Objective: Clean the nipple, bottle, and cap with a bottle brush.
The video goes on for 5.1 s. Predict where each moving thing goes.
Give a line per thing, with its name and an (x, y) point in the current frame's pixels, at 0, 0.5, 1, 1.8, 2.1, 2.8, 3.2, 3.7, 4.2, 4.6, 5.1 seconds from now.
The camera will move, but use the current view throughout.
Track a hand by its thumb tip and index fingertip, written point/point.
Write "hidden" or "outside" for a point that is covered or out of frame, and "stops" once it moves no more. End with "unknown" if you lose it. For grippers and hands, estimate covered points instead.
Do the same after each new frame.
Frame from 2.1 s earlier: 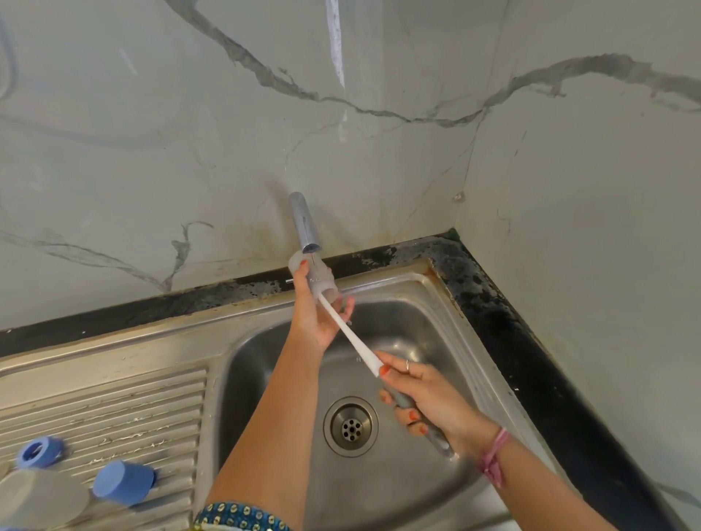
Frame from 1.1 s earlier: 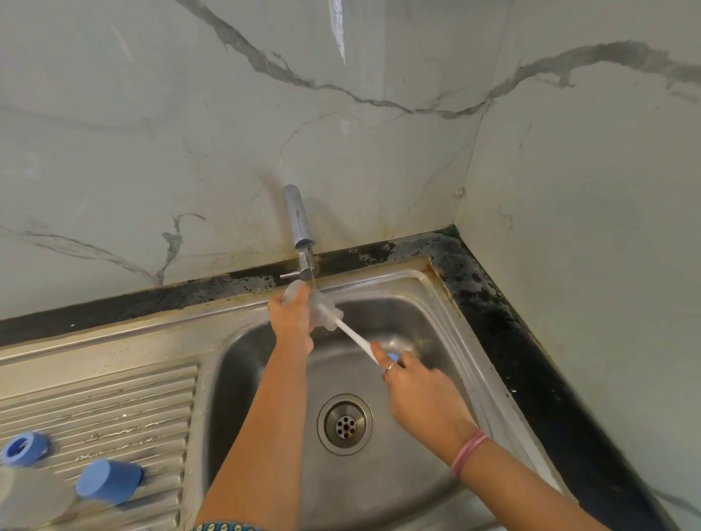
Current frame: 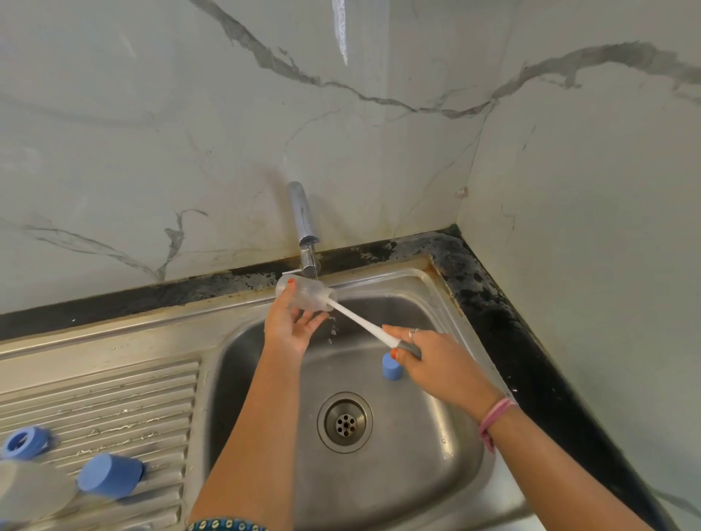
white and grey bottle brush: (390, 340) (384, 308) (398, 307) (406, 316) (411, 315) (432, 317) (419, 340) (415, 335) (367, 363) (302, 365) (244, 414)
small translucent baby bottle: (306, 293) (300, 305) (302, 301) (291, 294) (293, 294) (290, 292) (321, 287) (318, 295) (257, 314) (112, 307) (46, 407)
chrome tap lever: (292, 272) (292, 272) (292, 272) (292, 272) (292, 272) (292, 272) (292, 272) (298, 258) (306, 258) stops
left hand: (302, 284)/(293, 294) (296, 295)/(294, 308) (298, 288)/(292, 302) (288, 280)/(274, 294) (288, 278)/(273, 293) (292, 279)/(277, 291) (323, 277)/(307, 272) (337, 288)/(299, 259) (278, 323)/(238, 291) (129, 328)/(86, 285) (58, 422)/(27, 388)
right hand: (391, 346)/(379, 319) (420, 316)/(381, 297) (432, 313)/(396, 297) (425, 325)/(407, 310) (434, 324)/(411, 304) (443, 329)/(437, 331) (428, 348)/(422, 350) (423, 346)/(417, 346) (381, 381)/(376, 367) (311, 389)/(313, 377) (252, 440)/(250, 433)

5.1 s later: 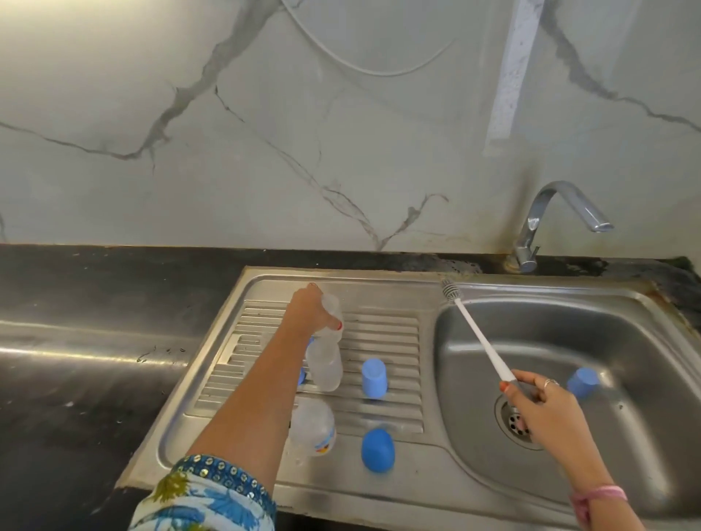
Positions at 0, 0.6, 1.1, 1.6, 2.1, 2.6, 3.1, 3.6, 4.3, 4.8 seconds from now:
white and grey bottle brush: (498, 363) (504, 372) (529, 382) (670, 413) outside outside (682, 377) (678, 394) (688, 391) (649, 371)
light blue bottle cap: (583, 383) (583, 383) (583, 383) (583, 383) (583, 383) (579, 370) (525, 290) (544, 290) (547, 274) (548, 295)
chrome tap lever: (532, 253) (532, 253) (532, 253) (532, 253) (532, 253) (532, 253) (519, 262) stops
left hand: (343, 327)/(319, 298) (366, 312)/(324, 295) (388, 267)/(354, 262) (529, 312)/(498, 293) (593, 393)/(589, 365) (585, 362)/(567, 344) (526, 275)/(503, 250) (554, 285)/(537, 278) (548, 263)/(537, 263) (546, 281)/(551, 284)
right hand: (504, 387)/(505, 380) (509, 397)/(512, 391) (534, 409)/(536, 402) (689, 442)/(672, 420) outside outside (699, 396)/(690, 384) (700, 417)/(690, 400) outside/(696, 394) (670, 399)/(656, 370)

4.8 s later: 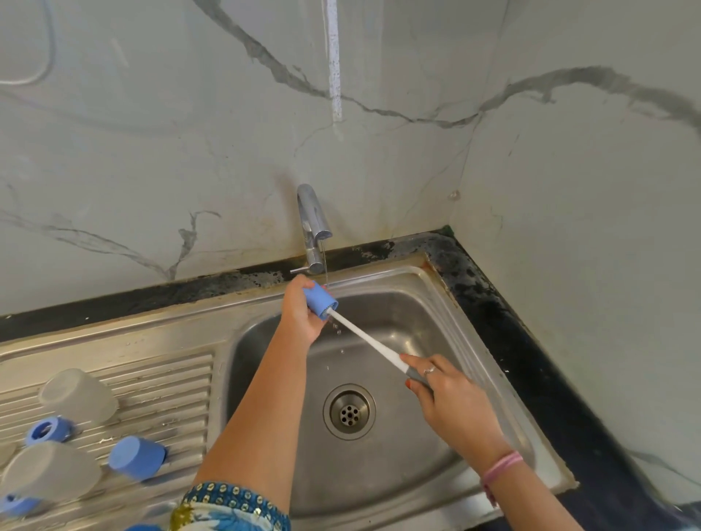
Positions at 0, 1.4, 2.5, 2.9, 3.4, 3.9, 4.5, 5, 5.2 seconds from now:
white and grey bottle brush: (392, 357) (386, 342) (389, 337) (391, 334) (394, 330) (385, 334) (392, 325) (415, 327) (425, 312)
light blue bottle cap: (320, 300) (324, 280) (316, 285) (317, 281) (323, 283) (316, 286) (310, 274) (314, 280) (320, 282)
left hand: (316, 286)/(317, 290) (320, 259)/(329, 266) (323, 262)/(322, 270) (311, 270)/(321, 272) (317, 264)/(326, 277) (320, 261)/(321, 269) (315, 250)/(319, 261) (316, 254)/(320, 267) (309, 259)/(320, 270)
right hand: (406, 380)/(398, 354) (393, 348)/(387, 334) (398, 343)/(394, 347) (392, 359)/(407, 342) (400, 334)/(407, 345) (392, 336)/(386, 345) (398, 338)/(388, 314) (427, 336)/(413, 318) (435, 323)/(421, 301)

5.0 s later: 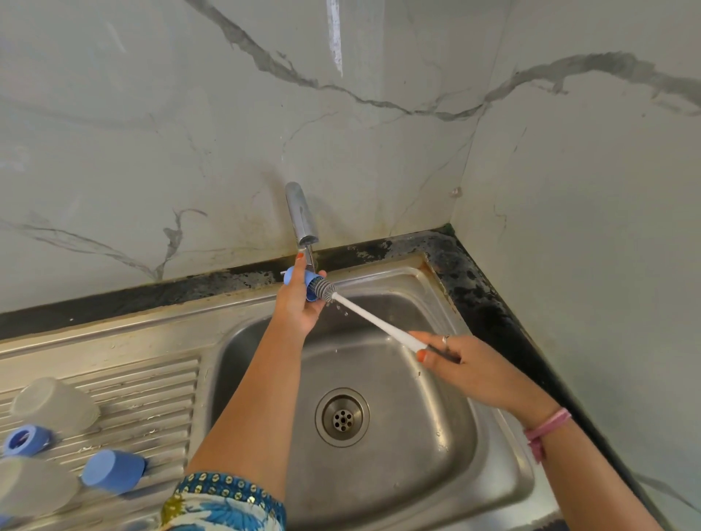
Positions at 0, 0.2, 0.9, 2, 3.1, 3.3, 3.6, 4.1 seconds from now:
white and grey bottle brush: (407, 339) (418, 324) (369, 341) (346, 338) (367, 351) (361, 343) (370, 370) (390, 350)
light blue bottle cap: (305, 284) (311, 285) (310, 285) (312, 286) (310, 298) (305, 288) (282, 296) (303, 289)
left hand: (305, 257)/(311, 269) (298, 262)/(310, 273) (299, 260)/(309, 267) (297, 274)/(310, 276) (289, 265)/(313, 279) (283, 266)/(307, 273) (273, 283)/(289, 278) (290, 269)/(302, 282)
right hand: (420, 350)/(405, 328) (428, 336)/(414, 311) (372, 359)/(367, 328) (350, 343)/(339, 335) (379, 360)/(371, 346) (368, 349)/(359, 336) (380, 377)/(367, 375) (401, 361)/(394, 344)

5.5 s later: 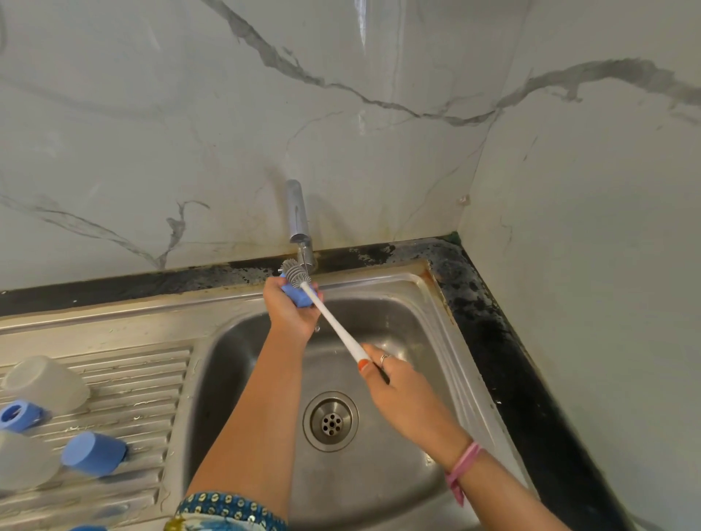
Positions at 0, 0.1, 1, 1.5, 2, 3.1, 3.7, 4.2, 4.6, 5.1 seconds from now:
white and grey bottle brush: (354, 348) (360, 339) (353, 347) (362, 347) (379, 340) (377, 347) (366, 346) (374, 346) (378, 344) (378, 341)
light blue bottle cap: (297, 291) (303, 289) (305, 289) (311, 288) (304, 291) (301, 294) (294, 289) (300, 291) stops
left hand: (290, 274)/(302, 274) (287, 259)/(309, 268) (288, 275)/(311, 273) (296, 264)/(317, 272) (307, 272)/(305, 274) (295, 282)/(304, 284) (286, 264)/(297, 272) (291, 273)/(303, 279) (293, 280)/(306, 283) (306, 268)/(306, 282)
right hand: (360, 358)/(355, 338) (365, 349)/(359, 331) (360, 362)/(353, 341) (368, 360)/(361, 343) (386, 351)/(379, 331) (387, 359)/(377, 331) (373, 352)/(358, 340) (379, 355)/(368, 338) (385, 354)/(375, 326) (385, 351)/(378, 338)

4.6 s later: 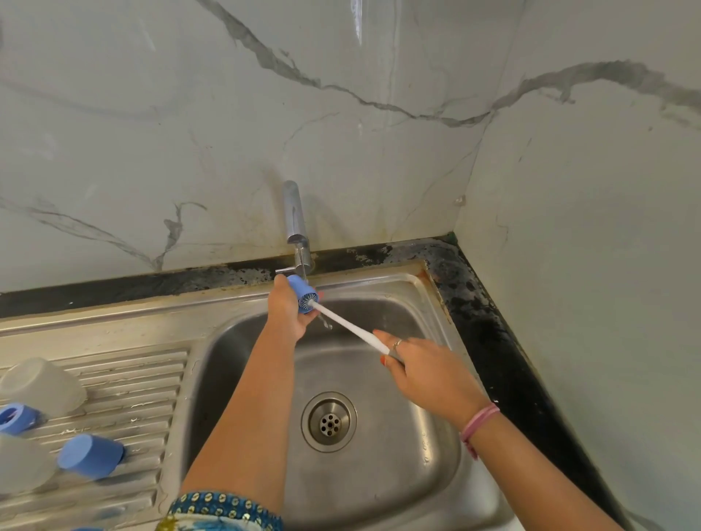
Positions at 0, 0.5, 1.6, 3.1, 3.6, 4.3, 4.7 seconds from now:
white and grey bottle brush: (376, 344) (376, 341) (400, 349) (517, 381) (521, 392) stops
light blue bottle cap: (302, 293) (302, 292) (292, 283) (332, 381) (333, 398) (323, 398) (214, 411)
left hand: (291, 280)/(303, 283) (303, 269)/(304, 282) (289, 261)/(291, 266) (352, 380)/(335, 367) (349, 388)/(333, 383) (345, 398)/(321, 362) (222, 422)/(212, 381)
right hand: (383, 353)/(373, 326) (382, 351)/(376, 337) (402, 362)/(401, 336) (525, 413)/(524, 380) (527, 420)/(533, 390) (324, 441)/(341, 367) (207, 443)/(217, 385)

